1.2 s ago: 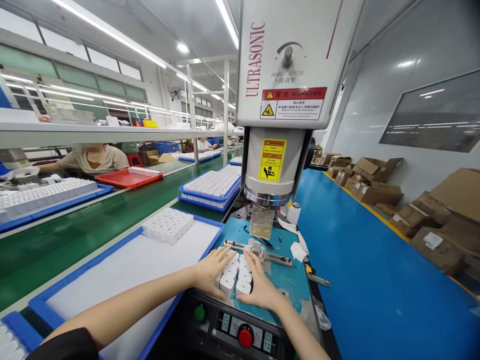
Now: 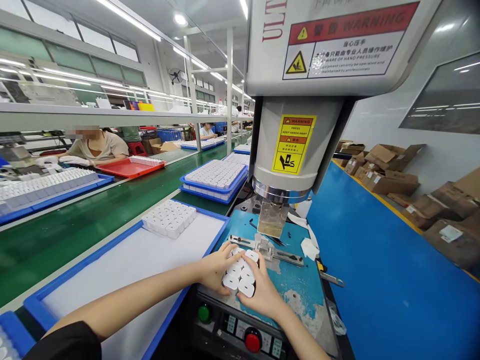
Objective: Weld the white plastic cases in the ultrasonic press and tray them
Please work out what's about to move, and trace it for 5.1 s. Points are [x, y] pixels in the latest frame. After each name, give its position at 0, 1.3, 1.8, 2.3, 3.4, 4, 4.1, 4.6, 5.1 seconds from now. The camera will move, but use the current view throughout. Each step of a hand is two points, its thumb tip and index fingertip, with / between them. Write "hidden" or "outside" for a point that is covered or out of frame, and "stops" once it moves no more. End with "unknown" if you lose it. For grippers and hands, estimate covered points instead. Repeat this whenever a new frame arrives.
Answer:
bunch of white plastic cases: [241, 273] hidden outside outside outside outside outside outside outside

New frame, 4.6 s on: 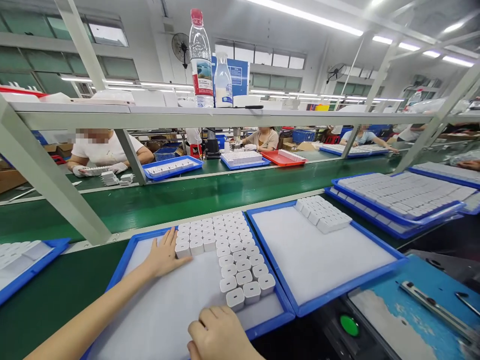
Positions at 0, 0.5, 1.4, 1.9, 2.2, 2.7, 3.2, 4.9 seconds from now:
bunch of white plastic cases: [325, 216] [325, 216] [325, 216] [325, 216] [321, 211] [320, 210] [317, 216] outside
left hand: [189, 257]/[180, 232] [181, 274]/[168, 268] [217, 278]/[217, 284] [296, 209]/[294, 211] [309, 192]/[305, 188] [311, 196]/[306, 195] [309, 198]/[304, 199] outside
right hand: [193, 349]/[197, 341] [221, 340]/[219, 343] [246, 331]/[247, 339] [323, 252]/[336, 237] [323, 229]/[341, 222] [321, 223]/[334, 220] [322, 229]/[336, 227] outside

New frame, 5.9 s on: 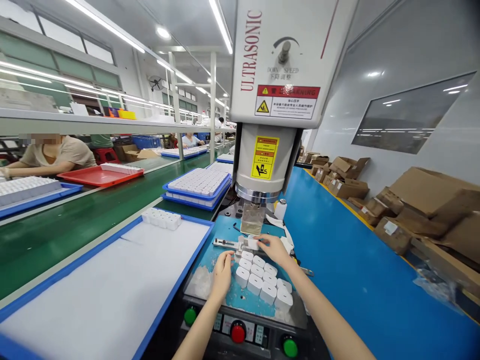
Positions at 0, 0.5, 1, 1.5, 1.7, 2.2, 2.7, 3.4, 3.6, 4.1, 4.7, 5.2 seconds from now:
white plastic case: [253, 243] [251, 243] [246, 243] [245, 244] [245, 244] [246, 244] [245, 242] [247, 241] [247, 241] [248, 241] [215, 250] [215, 248]
white plastic case: hidden hidden hidden hidden hidden hidden [283, 284] [281, 283] [286, 282] [284, 249] [246, 242] [244, 244]
left hand: [229, 254]/[234, 253] [228, 253]/[232, 254] [229, 255]/[233, 255] [228, 255]/[233, 255] [229, 255]/[233, 255] [230, 257]/[233, 257] [212, 295]/[215, 288] [213, 278]/[214, 283] [223, 255]/[225, 255] [252, 240]/[245, 238] [218, 251]/[214, 249] [216, 260]/[209, 251]
right hand: [258, 241]/[253, 239] [257, 242]/[253, 241] [251, 244]/[246, 241] [251, 245]/[244, 244] [251, 246]/[245, 246] [253, 245]/[249, 247] unknown

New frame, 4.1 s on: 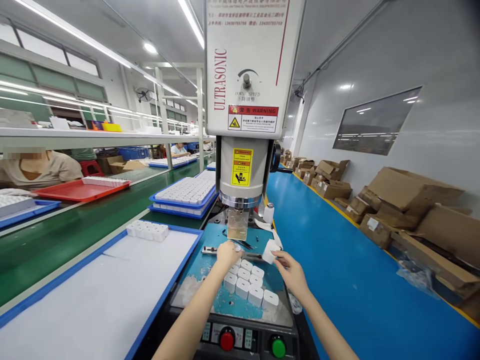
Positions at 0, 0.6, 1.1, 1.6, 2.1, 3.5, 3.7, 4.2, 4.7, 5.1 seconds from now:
white plastic case: [237, 247] [204, 259] stops
white plastic case: [271, 252] [235, 248] [233, 250] [233, 249] hidden [215, 259] [201, 267] stops
white plastic case: hidden [270, 302] [270, 302] [270, 302] [270, 299] [273, 277] [272, 275] [243, 248] [240, 251] [232, 250]
left hand: [241, 246]/[234, 245] [207, 260]/[203, 258] [205, 270]/[198, 261] [193, 307]/[198, 294] [199, 286]/[201, 286] [221, 258]/[213, 259] [206, 268]/[200, 270] [196, 277]/[194, 274] [193, 290]/[195, 291] [192, 290]/[196, 292]
right hand: [275, 260]/[271, 254] [241, 251]/[235, 247] [236, 248]/[236, 243] [258, 344]/[248, 339] [275, 309]/[271, 300] [279, 279]/[278, 274] [278, 280]/[278, 273] [248, 248]/[246, 245] [244, 250]/[241, 247] [236, 250]/[234, 250]

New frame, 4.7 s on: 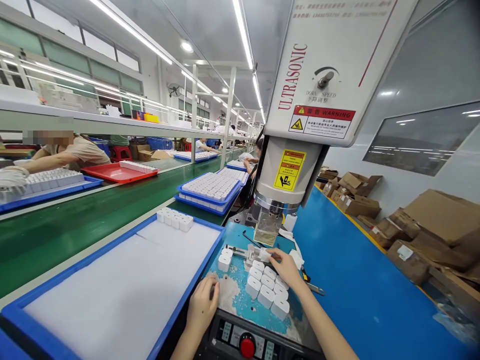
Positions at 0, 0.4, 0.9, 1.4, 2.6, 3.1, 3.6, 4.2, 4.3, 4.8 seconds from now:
white plastic case: [265, 255] [257, 253] [256, 253] [259, 253] hidden [261, 251] [256, 246] [221, 275] stops
white plastic case: hidden hidden hidden hidden [288, 279] [292, 279] [278, 255] [264, 253] [263, 252] [259, 252]
left hand: [217, 286]/[219, 286] [216, 286]/[219, 288] [217, 286]/[219, 286] [218, 289]/[219, 290] [233, 270]/[234, 271] [264, 255]/[254, 254] [258, 245]/[250, 243] [225, 277]/[216, 274] [225, 276]/[218, 273] [221, 282]/[212, 273]
right hand: [269, 256]/[265, 251] [261, 254]/[257, 253] [261, 253]/[259, 257] [277, 258]/[269, 259] [294, 288]/[288, 282] [293, 286]/[289, 282] [281, 259]/[278, 257] [268, 254]/[264, 252] [267, 254]/[263, 252] [264, 253]/[259, 253]

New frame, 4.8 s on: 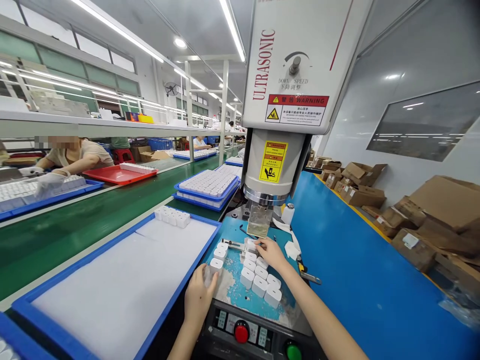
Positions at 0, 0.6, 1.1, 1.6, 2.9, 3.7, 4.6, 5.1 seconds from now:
white plastic case: [252, 245] [252, 247] [251, 246] hidden hidden [211, 276] [211, 274] [213, 272]
white plastic case: hidden hidden hidden [274, 283] [290, 291] [258, 247] [250, 247] hidden
left hand: [214, 274]/[207, 266] [210, 284]/[211, 282] stops
right hand: [257, 245]/[254, 246] [261, 250]/[254, 250] [289, 278]/[284, 272] [281, 308]/[280, 297] [300, 296]/[300, 295] [262, 246]/[261, 247] [273, 310]/[272, 310] [281, 313]/[281, 313]

